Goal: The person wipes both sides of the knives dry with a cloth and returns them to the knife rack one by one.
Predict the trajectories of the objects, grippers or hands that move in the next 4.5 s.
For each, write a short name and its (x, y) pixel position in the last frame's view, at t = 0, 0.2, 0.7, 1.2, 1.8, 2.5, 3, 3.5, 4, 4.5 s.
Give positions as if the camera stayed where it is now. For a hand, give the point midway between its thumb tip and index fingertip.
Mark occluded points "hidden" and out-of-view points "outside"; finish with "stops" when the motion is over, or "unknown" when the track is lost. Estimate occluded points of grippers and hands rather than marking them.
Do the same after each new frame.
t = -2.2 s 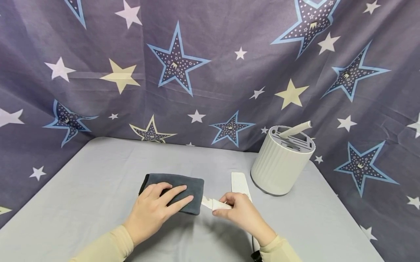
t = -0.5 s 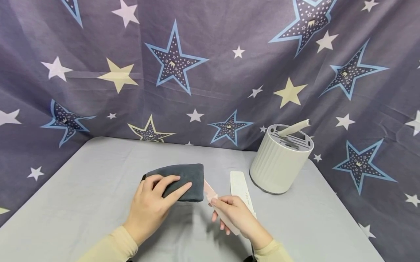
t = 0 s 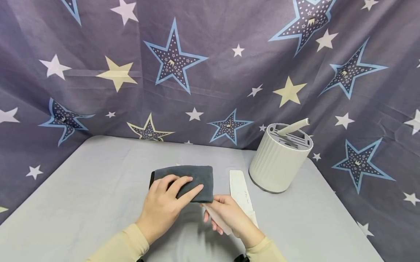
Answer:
dark gray cloth: (187, 180) (189, 180) (188, 180) (180, 177) (175, 176) (178, 178) (176, 178) (182, 182) (182, 183) (175, 181)
small pink knife: (209, 209) (209, 208) (209, 207) (210, 198) (211, 198) (210, 199) (207, 202) (210, 211) (211, 212) (205, 204)
left hand: (191, 191) (193, 191) (190, 188) (182, 184) (178, 183) (182, 186) (180, 183) (186, 188) (186, 190) (179, 187)
right hand: (196, 204) (196, 202) (199, 204) (202, 207) (203, 208) (202, 209) (199, 212) (197, 210) (197, 212) (198, 213)

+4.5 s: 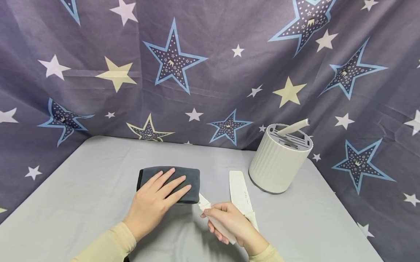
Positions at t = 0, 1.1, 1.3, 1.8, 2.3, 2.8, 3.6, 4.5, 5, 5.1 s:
dark gray cloth: (174, 182) (180, 188) (180, 189) (173, 182) (170, 177) (172, 174) (181, 185) (195, 194) (198, 197) (198, 197)
small pink knife: (205, 205) (208, 210) (208, 210) (206, 207) (208, 205) (210, 200) (213, 190) (208, 190) (209, 199) (210, 200)
left hand: (178, 188) (185, 196) (185, 196) (178, 189) (171, 183) (160, 176) (168, 180) (186, 189) (192, 194) (193, 195)
right hand: (198, 214) (198, 221) (197, 220) (199, 220) (200, 218) (202, 211) (206, 194) (201, 187) stops

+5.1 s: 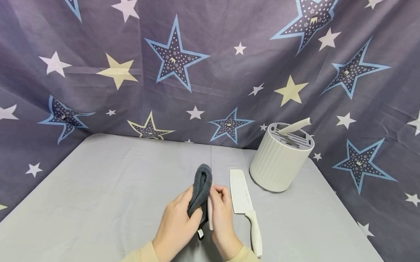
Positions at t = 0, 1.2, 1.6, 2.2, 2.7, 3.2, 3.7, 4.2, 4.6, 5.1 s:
dark gray cloth: (199, 195) (213, 212) (210, 208) (201, 198) (199, 193) (206, 200) (213, 209) (211, 210) (207, 210) (204, 207)
small pink knife: (211, 198) (225, 167) (222, 170) (214, 177) (212, 174) (216, 169) (222, 171) stops
left hand: (194, 193) (205, 213) (205, 206) (197, 195) (194, 190) (199, 199) (204, 211) (202, 212) (198, 210) (194, 206)
right hand: (204, 184) (219, 171) (216, 173) (205, 180) (203, 179) (209, 177) (215, 174) (217, 173) (220, 172) (221, 171)

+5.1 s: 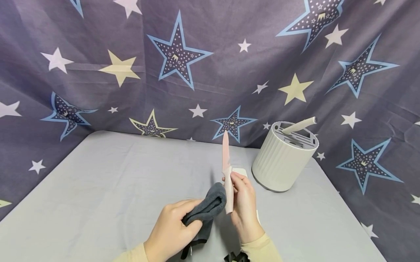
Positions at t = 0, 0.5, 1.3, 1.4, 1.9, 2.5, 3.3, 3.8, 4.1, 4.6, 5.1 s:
dark gray cloth: (208, 209) (201, 199) (196, 188) (197, 189) (204, 193) (215, 206) (224, 220) (217, 210) (210, 202) (204, 192) (205, 189)
small pink knife: (227, 172) (221, 177) (208, 189) (208, 190) (214, 196) (222, 173) (222, 176) (220, 174) (214, 170) (208, 160) (209, 156)
left hand: (198, 208) (191, 198) (191, 186) (192, 186) (197, 194) (206, 208) (213, 220) (208, 210) (203, 200) (198, 188) (198, 187)
right hand: (225, 172) (218, 175) (203, 181) (204, 181) (209, 182) (220, 178) (219, 174) (218, 175) (213, 177) (209, 177) (210, 179)

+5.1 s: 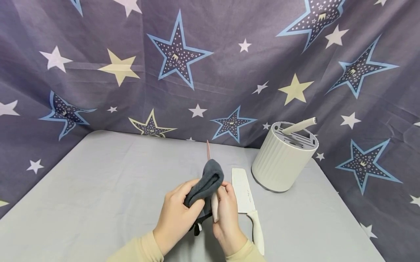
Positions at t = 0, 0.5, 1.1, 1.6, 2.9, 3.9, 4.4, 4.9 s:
dark gray cloth: (205, 189) (216, 201) (219, 210) (211, 212) (196, 202) (194, 207) (192, 207) (191, 205)
small pink knife: (209, 156) (215, 172) (223, 173) (229, 168) (271, 141) (325, 134) (343, 135) (343, 130)
left hand: (198, 188) (207, 202) (211, 210) (204, 201) (188, 187) (183, 191) (181, 191) (180, 190)
right hand: (210, 180) (215, 177) (220, 173) (222, 172) (269, 149) (333, 136) (345, 134) (345, 129)

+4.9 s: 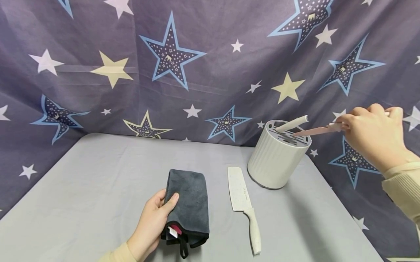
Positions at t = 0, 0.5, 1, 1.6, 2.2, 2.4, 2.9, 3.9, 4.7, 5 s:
dark gray cloth: (188, 205) (186, 204) (185, 205) (185, 206) (179, 201) (176, 199) (172, 197) (168, 200) (171, 203) (172, 206)
small pink knife: (333, 127) (318, 131) (303, 135) (298, 136) (300, 135) (300, 135) (306, 132) stops
left hand: (176, 190) (175, 190) (175, 190) (175, 192) (170, 186) (167, 184) (162, 182) (159, 185) (162, 188) (163, 192)
right hand: (336, 126) (320, 130) (304, 133) (298, 136) (300, 130) (300, 131) (286, 145) (253, 195) (245, 216) (245, 220)

